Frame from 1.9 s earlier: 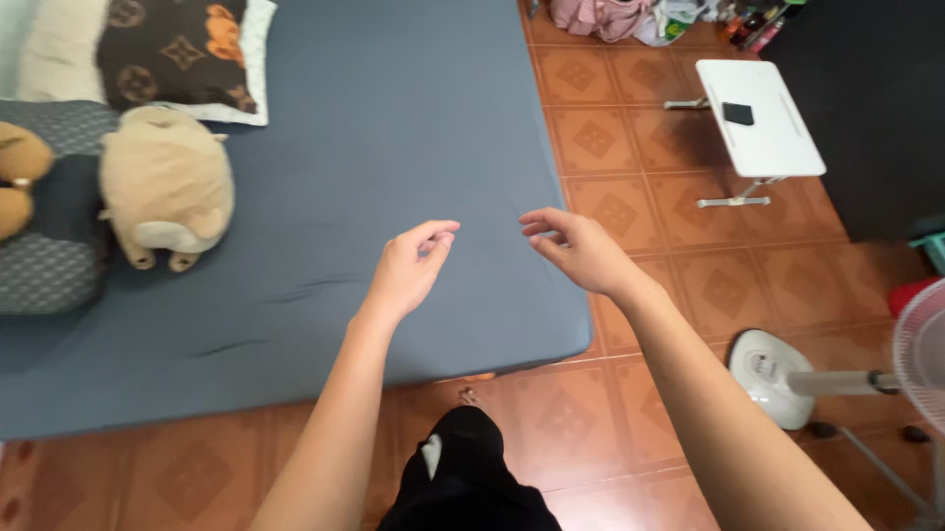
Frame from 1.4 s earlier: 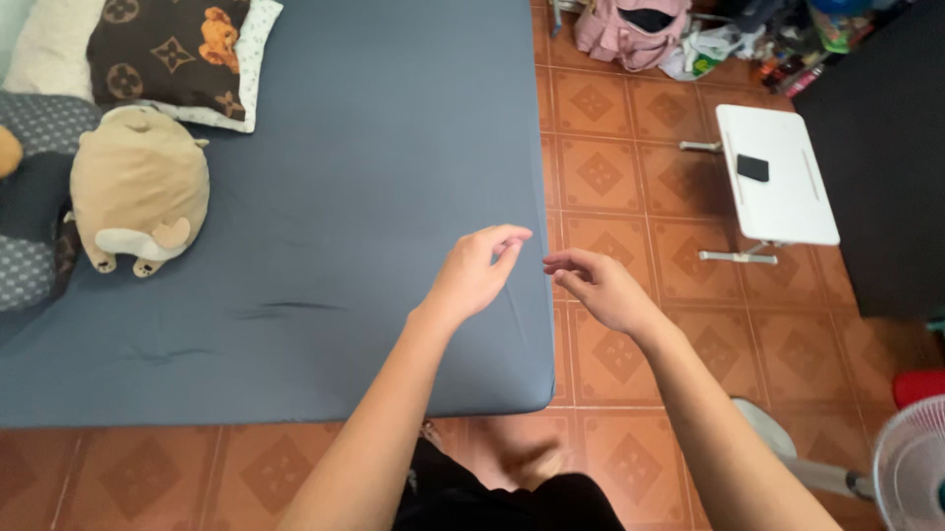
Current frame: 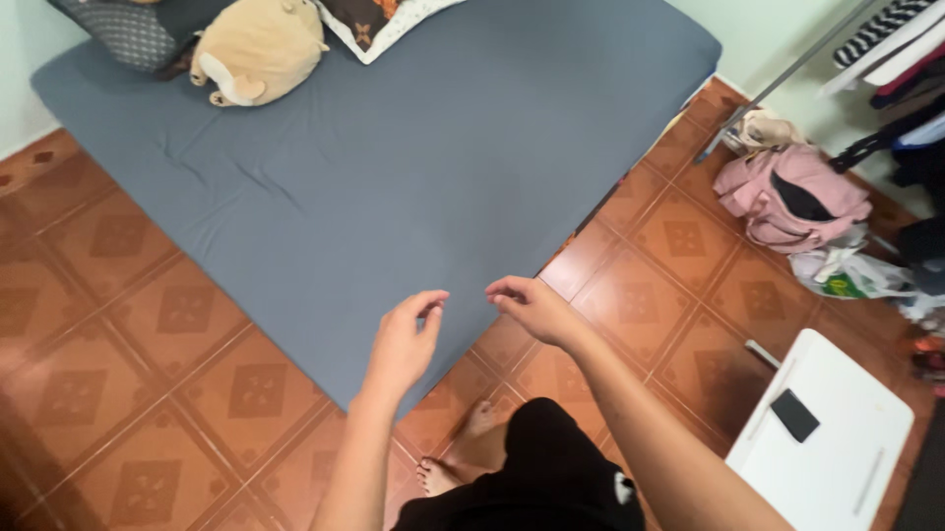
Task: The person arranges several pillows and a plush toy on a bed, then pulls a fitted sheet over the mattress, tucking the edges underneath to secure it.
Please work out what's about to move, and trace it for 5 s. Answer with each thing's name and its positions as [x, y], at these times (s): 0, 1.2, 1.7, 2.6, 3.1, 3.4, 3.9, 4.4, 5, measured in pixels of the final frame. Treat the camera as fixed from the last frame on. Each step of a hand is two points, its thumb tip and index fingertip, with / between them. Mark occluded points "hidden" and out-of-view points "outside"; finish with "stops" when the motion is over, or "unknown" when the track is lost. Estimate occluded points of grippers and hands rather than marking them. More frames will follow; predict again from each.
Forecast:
grey fitted sheet: [413, 170] [413, 170] [413, 170] [413, 170] [413, 170] [617, 110] [637, 106] [654, 95] [642, 98]
left hand: [438, 307]/[443, 293] [708, 76]/[708, 70] outside [754, 21]/[740, 22] [731, 76]/[715, 73] [711, 112]/[701, 93] [705, 103]/[723, 81] [704, 86]/[723, 60] [692, 118]/[703, 94]
right hand: [498, 299]/[489, 293] [735, 110]/[723, 106] [751, 51]/[741, 50] [764, 58]/[758, 57] [722, 92]/[721, 91] [717, 87]/[710, 93] [719, 75]/[702, 72] [681, 86]/[670, 87] [724, 69]/[716, 72]

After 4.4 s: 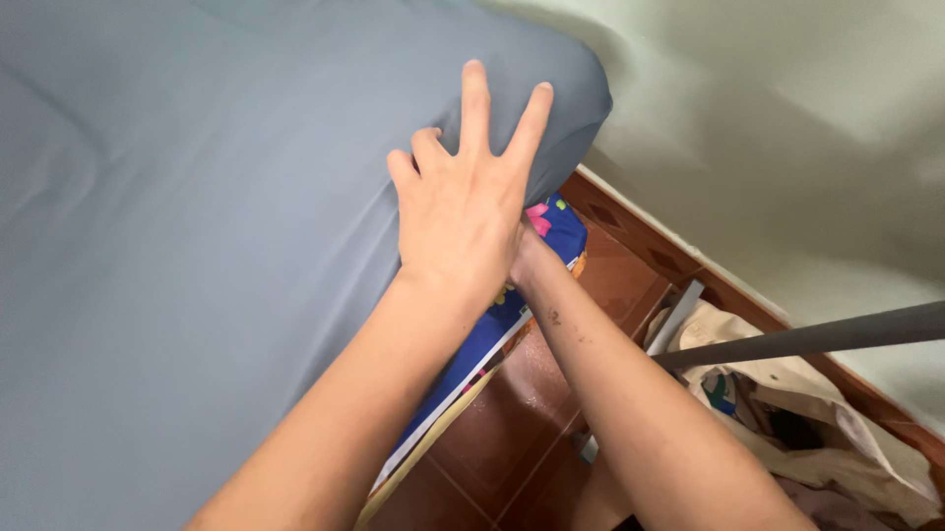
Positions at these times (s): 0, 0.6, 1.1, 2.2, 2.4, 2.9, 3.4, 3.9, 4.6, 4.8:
grey fitted sheet: [244, 214] [268, 211] [266, 231] outside outside outside outside outside outside outside
left hand: [491, 195]/[543, 89] [499, 291]/[530, 219] [595, 383]/[581, 309] outside/[26, 270] [207, 325]/[127, 282] outside outside outside outside outside
right hand: [460, 179]/[429, 177] [641, 135]/[621, 141] [574, 144]/[562, 150] [411, 174]/[413, 142] [255, 339]/[248, 314] [364, 154]/[353, 115] [221, 270]/[193, 253] [339, 52]/[346, 20] [160, 391]/[122, 346] [323, 267]/[311, 221]

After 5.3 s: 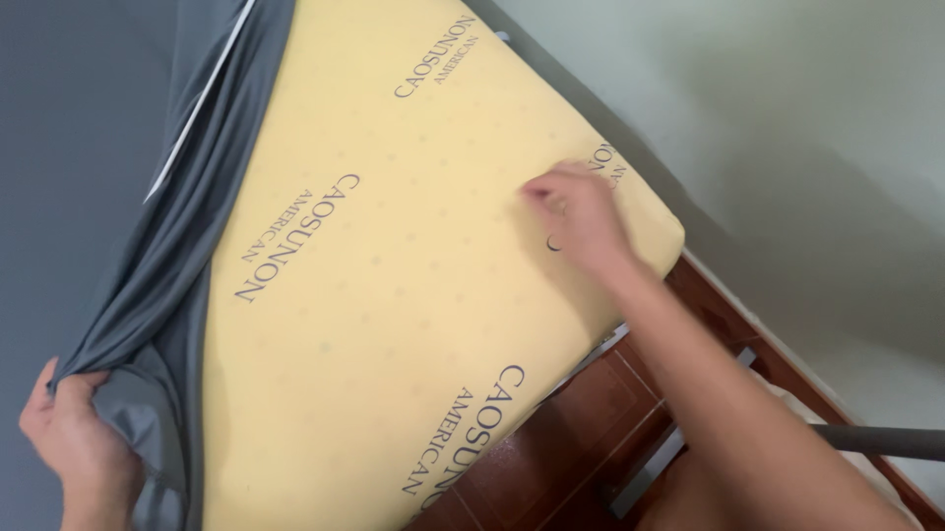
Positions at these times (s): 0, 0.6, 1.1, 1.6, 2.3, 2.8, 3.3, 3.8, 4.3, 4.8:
grey fitted sheet: [111, 214] [88, 263] [70, 260] [70, 271] [37, 312] [33, 313] [46, 262] [74, 216] [106, 182] [147, 150]
left hand: [99, 384]/[105, 375] [116, 380]/[122, 378] [105, 380]/[109, 376] [100, 385]/[104, 381] [111, 365]/[135, 356] [111, 353]/[138, 345] [112, 343]/[137, 335] [129, 339]/[147, 327] [162, 320]/[181, 310] [167, 321]/[176, 312]
right hand: [539, 199]/[536, 190] [472, 235]/[476, 238] [597, 143]/[595, 148] [288, 442]/[248, 404] [363, 386]/[336, 351] [359, 334]/[342, 287] [522, 198]/[514, 205] [264, 215]/[260, 174] [622, 45]/[631, 54] [540, 198]/[551, 152]

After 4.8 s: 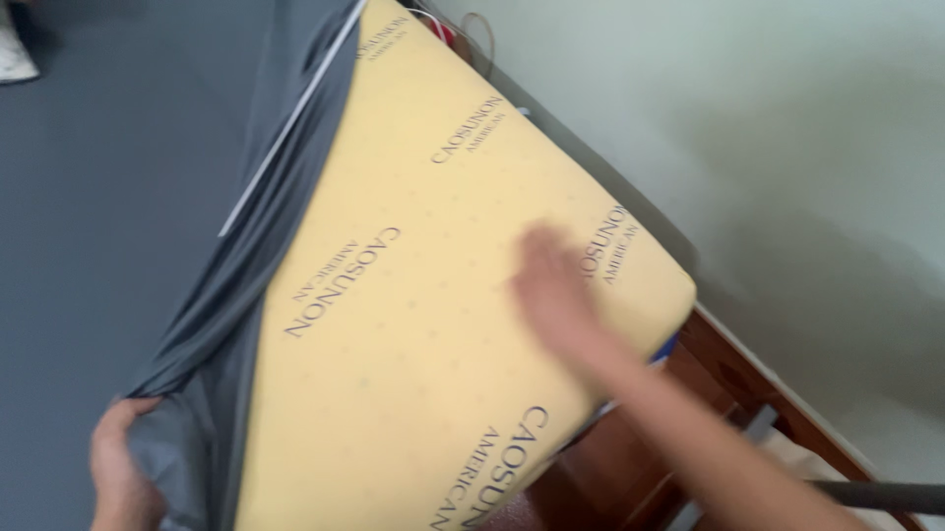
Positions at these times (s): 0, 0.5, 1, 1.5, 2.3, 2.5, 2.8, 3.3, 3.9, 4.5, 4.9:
grey fitted sheet: [148, 236] [162, 227] [252, 277] [349, 309] [353, 321] [365, 320] [378, 321] [369, 329] [374, 335] [379, 341] [394, 349]
left hand: [136, 404]/[148, 393] [109, 415]/[135, 410] [303, 354]/[303, 351] [610, 430]/[599, 369] [666, 525]/[644, 453] outside/[646, 479] outside outside/[609, 515] outside/[556, 512] outside/[539, 524] outside
right hand: [515, 282]/[525, 241] [603, 254]/[601, 244] [680, 309]/[664, 326] [612, 313]/[595, 304] [694, 348]/[659, 298] [705, 348]/[682, 295] [673, 364]/[665, 328] [639, 379]/[626, 359] [624, 387]/[609, 382] [667, 389]/[631, 381] [679, 374]/[631, 377]

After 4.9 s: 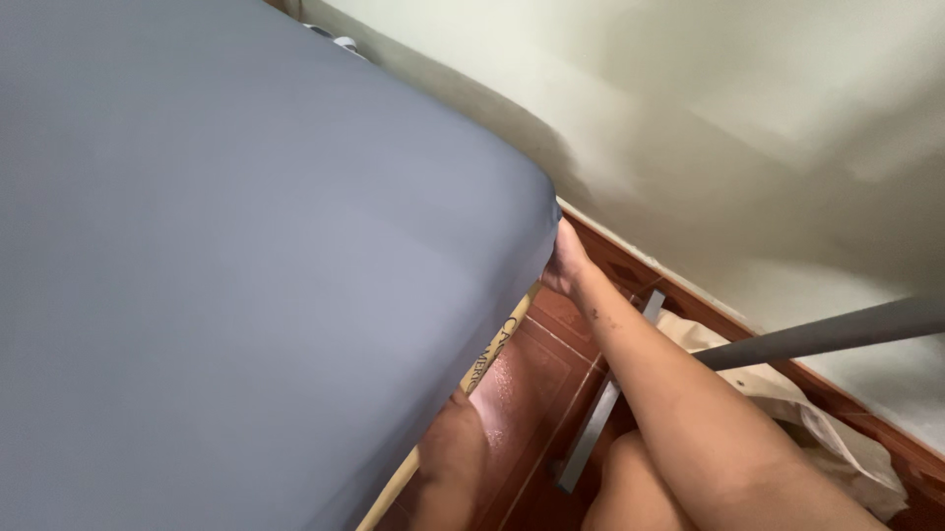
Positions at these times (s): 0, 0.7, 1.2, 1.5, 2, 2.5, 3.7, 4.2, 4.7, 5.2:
grey fitted sheet: [244, 251] [254, 249] [206, 242] [212, 233] [194, 228] [127, 216] [182, 196] [107, 304] stops
left hand: [461, 413]/[450, 383] [437, 466]/[439, 408] [486, 431]/[494, 378] [450, 332]/[418, 261] [448, 354]/[436, 272] [325, 291]/[303, 242] [124, 314]/[79, 277] [106, 318]/[60, 271] outside outside/[8, 491]
right hand: [546, 198]/[512, 218] [536, 234]/[523, 244] [528, 223]/[518, 233] [541, 159]/[531, 151] [494, 149]/[509, 151] [396, 157]/[393, 116] [539, 182]/[520, 186] [297, 209]/[287, 157] [113, 384]/[97, 315] [181, 439]/[165, 388]

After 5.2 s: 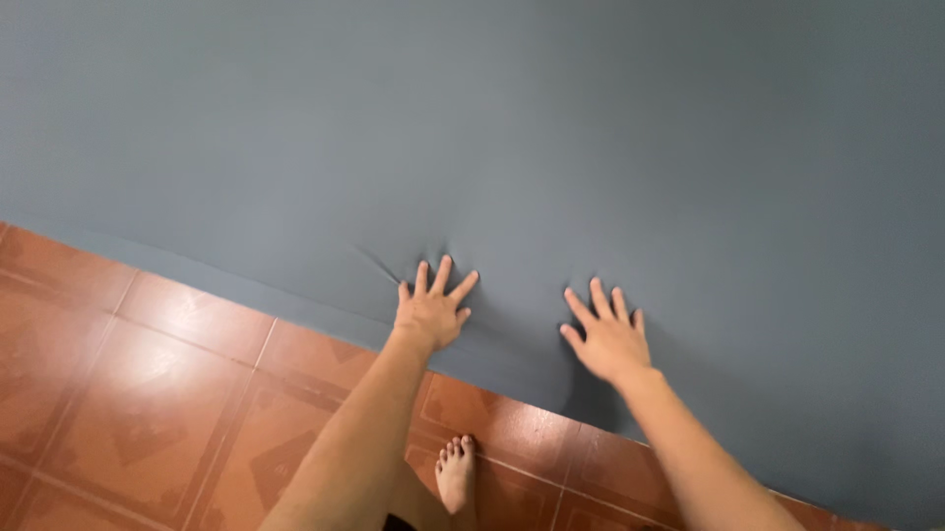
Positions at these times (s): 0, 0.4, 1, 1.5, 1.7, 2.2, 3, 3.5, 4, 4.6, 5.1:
grey fitted sheet: [487, 184] [487, 184] [487, 184] [487, 184] [487, 184] [551, 208] [553, 214] [561, 218] [582, 211] [555, 233] [555, 233]
blue patterned mattress with brown side: hidden hidden [557, 328] [557, 328] [557, 328] [557, 328] [557, 328] [557, 328] [557, 328] [534, 331] [540, 327]
left hand: [470, 308]/[474, 271] [528, 334]/[526, 290] [516, 351]/[512, 301] [466, 336]/[461, 293] [459, 321]/[458, 279] [507, 322]/[525, 262] [467, 298]/[470, 299] [466, 269]/[476, 280] [481, 237]/[491, 238] [474, 316]/[476, 322] [463, 317]/[473, 312]
right hand: [566, 328]/[571, 292] [608, 354]/[603, 309] [621, 338]/[618, 300] [597, 321]/[602, 290] [589, 314]/[596, 280] [585, 310]/[601, 269] [646, 302]/[620, 302] [676, 291]/[661, 292] [692, 287]/[677, 289] [619, 315]/[618, 317] [623, 326]/[622, 320]

